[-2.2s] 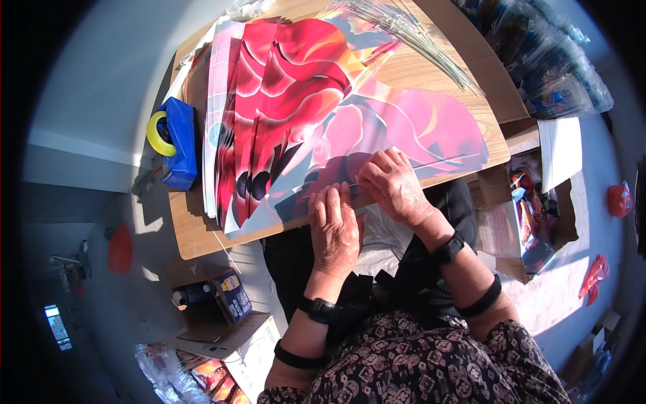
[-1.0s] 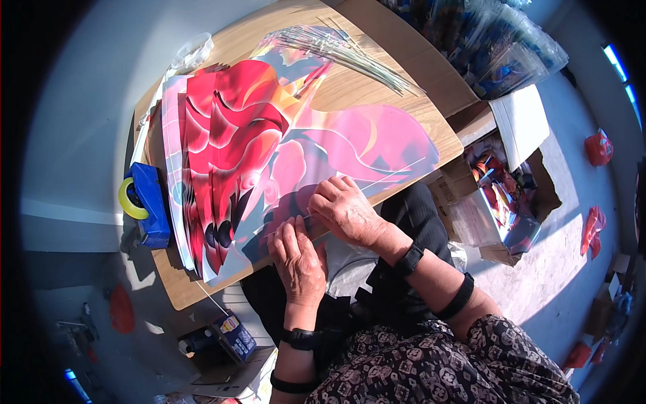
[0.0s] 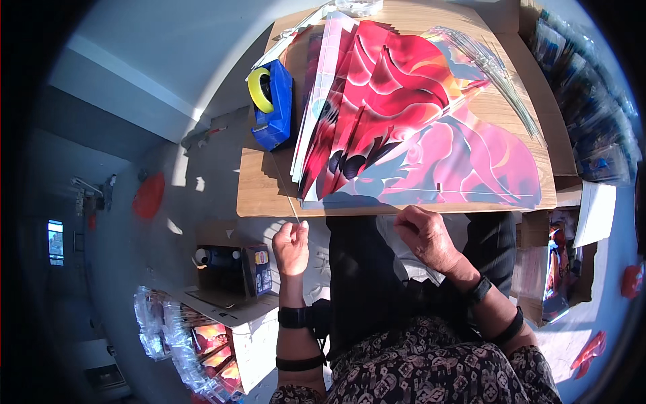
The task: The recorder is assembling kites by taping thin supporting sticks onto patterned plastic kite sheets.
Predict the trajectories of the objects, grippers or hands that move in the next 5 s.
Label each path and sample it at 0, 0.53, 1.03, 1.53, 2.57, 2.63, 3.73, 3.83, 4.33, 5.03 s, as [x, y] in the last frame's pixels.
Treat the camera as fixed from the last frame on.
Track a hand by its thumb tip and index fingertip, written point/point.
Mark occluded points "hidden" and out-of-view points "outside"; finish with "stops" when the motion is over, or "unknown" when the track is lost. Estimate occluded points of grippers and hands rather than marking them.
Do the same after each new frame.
thin pale stick: [290, 200] [287, 196] [290, 228] [289, 217] [297, 219] [289, 219] [284, 207] stops
long strip of clear tape: hidden hidden hidden [265, 130] [279, 199] [275, 215] [280, 218] [276, 215] [287, 227] [288, 230]
left hand: [305, 223]/[303, 232] [320, 225]/[323, 234] [323, 299]/[322, 302] [249, 127]/[252, 130] [284, 248]/[282, 255] [293, 284]/[292, 291] [296, 307]/[292, 305] [299, 307]/[295, 305] [311, 315]/[308, 316] [313, 311]/[310, 311]
right hand: [400, 228]/[402, 225] [320, 231]/[324, 228] [310, 263]/[315, 267] [305, 269]/[307, 275] [306, 251]/[309, 257] [305, 251]/[308, 258] [281, 136]/[283, 148] [272, 125]/[276, 135] [275, 146]/[277, 150] [271, 148]/[272, 148]

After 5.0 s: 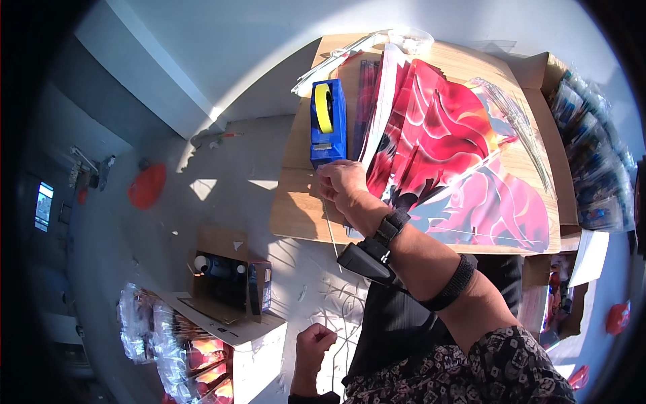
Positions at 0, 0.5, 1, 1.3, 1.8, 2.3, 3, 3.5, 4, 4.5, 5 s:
long strip of clear tape: [329, 252] [450, 266] [481, 263] [485, 245] [485, 237] [480, 237] [479, 237] [477, 238] [474, 236] [474, 236] hidden
left hand: [336, 335]/[333, 336] [368, 317]/[366, 317] [417, 273]/[411, 273] [424, 239]/[425, 239] [421, 224]/[425, 222] [418, 221]/[420, 215] [417, 222]/[417, 221] [411, 226]/[405, 221] [453, 252]/[457, 220] [401, 250]/[398, 225] [317, 132]/[316, 133]
right hand: [324, 164]/[327, 166] [524, 211]/[525, 212] [538, 261]/[539, 264] [541, 247]/[543, 249] [540, 243]/[541, 246] [541, 243]/[543, 247] [541, 242]/[543, 246] [540, 242]/[544, 248] [527, 252]/[544, 233] [525, 265]/[548, 234] [467, 289]/[465, 280]

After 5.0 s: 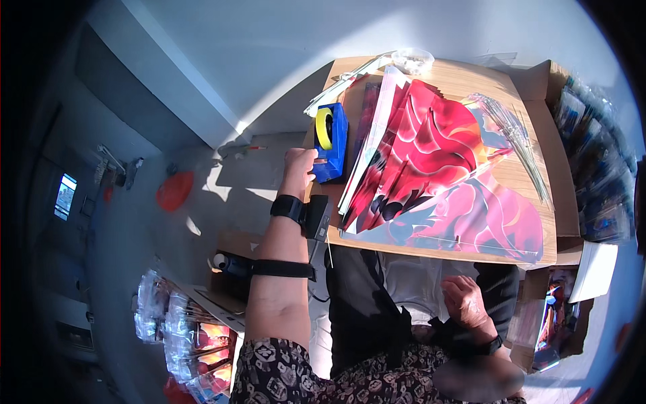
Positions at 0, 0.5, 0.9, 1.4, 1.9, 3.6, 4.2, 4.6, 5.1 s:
short piece of clear tape: hidden [322, 162] [322, 166] [322, 157] [319, 166] [452, 237] [453, 234] [458, 234] [462, 227]
left hand: [316, 152]/[316, 152] [315, 158]/[312, 159] [321, 170]/[321, 173] [319, 152]/[312, 145] [314, 162]/[307, 166] [450, 227]/[448, 230] [455, 229]/[451, 229] [459, 240]/[456, 225] [457, 241]/[476, 226]
right hand: [450, 294]/[447, 285] [459, 294]/[458, 287] [461, 295]/[462, 289] [463, 297]/[463, 293] [468, 295]/[467, 292] [469, 274]/[475, 246] [465, 274]/[467, 246] stops

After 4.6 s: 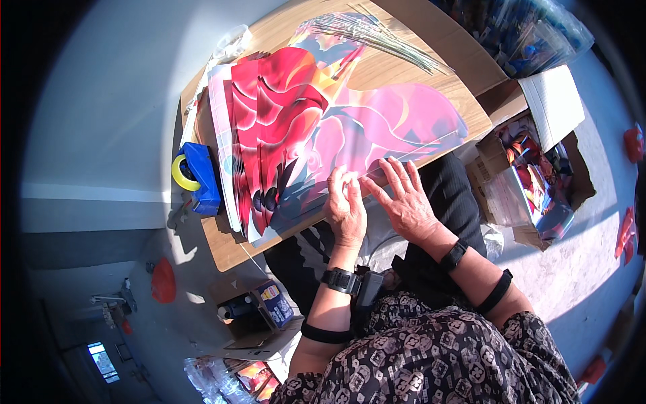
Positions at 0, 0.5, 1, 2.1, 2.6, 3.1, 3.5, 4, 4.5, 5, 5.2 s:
pink and red patterned kite sheet: [363, 131] [363, 131] [363, 131] [363, 131] [363, 131] [363, 131] [363, 131] [362, 138] [363, 136] [317, 95] [274, 109]
short piece of clear tape: [347, 175] [343, 167] [329, 170] [336, 185] [330, 190] hidden hidden hidden hidden hidden hidden
left hand: [352, 180]/[341, 167] [351, 182]/[354, 157] [338, 176]/[316, 155] [337, 190]/[337, 187] [329, 195]/[319, 181] [361, 204]/[338, 175] [332, 217]/[303, 193] [332, 216]/[303, 193] [335, 200]/[313, 177] [289, 169]/[284, 175] [264, 163]/[259, 171]
right hand: [390, 202]/[366, 178] [390, 203]/[368, 178] [387, 202]/[366, 174] [375, 208]/[350, 185] [375, 208]/[347, 187] [369, 204]/[354, 171] [403, 190]/[405, 149] [447, 128]/[448, 121] [446, 112]/[446, 108] [447, 86]/[449, 89] [429, 75]/[432, 74]

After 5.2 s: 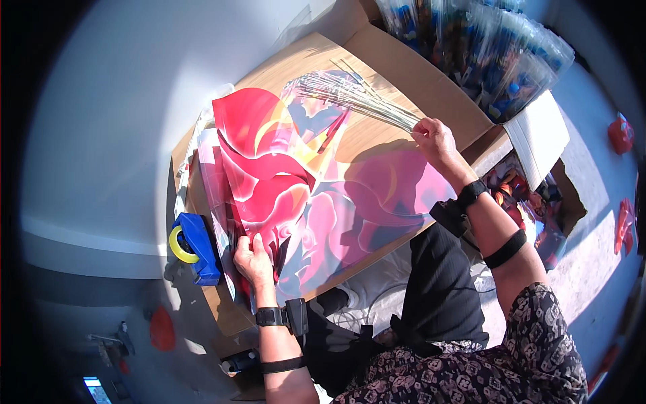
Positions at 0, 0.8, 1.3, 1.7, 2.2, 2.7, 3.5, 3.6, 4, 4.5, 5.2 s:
pink and red patterned kite sheet: [264, 177] [271, 179] [277, 186] stops
thin kite support stick: hidden hidden [326, 169] [325, 218] [339, 242] [341, 258] [337, 260] [336, 259] [354, 248] [362, 243] [365, 243]
left hand: [259, 236]/[255, 243] [263, 234]/[255, 236] [305, 228]/[301, 228] [348, 261]/[349, 262] [323, 288]/[322, 285] [307, 282]/[308, 278] [316, 275]/[316, 269] [317, 275]/[317, 268] [351, 274]/[336, 258] [359, 281]/[335, 260] [358, 281]/[334, 260]
right hand: [415, 135]/[417, 133] [397, 124]/[400, 123] [371, 206]/[378, 207] [362, 283]/[367, 283] [374, 247]/[376, 234] [370, 241]/[371, 238] [349, 258]/[351, 252] [349, 258]/[351, 252] [365, 246]/[364, 241] [375, 239]/[376, 236] [372, 241]/[371, 237]

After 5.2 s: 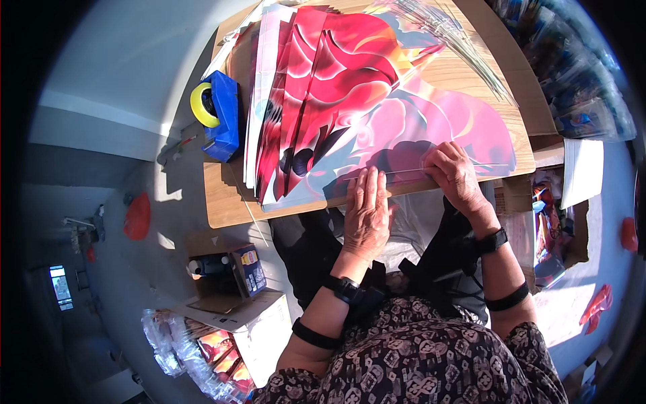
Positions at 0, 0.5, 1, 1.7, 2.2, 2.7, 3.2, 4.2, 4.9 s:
thin kite support stick: [414, 171] [396, 172] [430, 167] [443, 165] [433, 164] [417, 162] stops
left hand: [392, 208]/[381, 173] [392, 205]/[381, 173] [393, 207]/[380, 173] [390, 206]/[374, 173] [384, 207]/[371, 173] [265, 233]/[245, 230] [287, 258]/[296, 270] [212, 132]/[218, 140] [227, 189]/[225, 197]
right hand: [428, 170]/[430, 165] [401, 175]/[405, 167] [400, 174]/[403, 169] [400, 175]/[402, 168] [400, 175]/[404, 168] [388, 190]/[390, 186] [271, 232]/[280, 236] [282, 252]/[287, 260] [279, 248]/[283, 255]

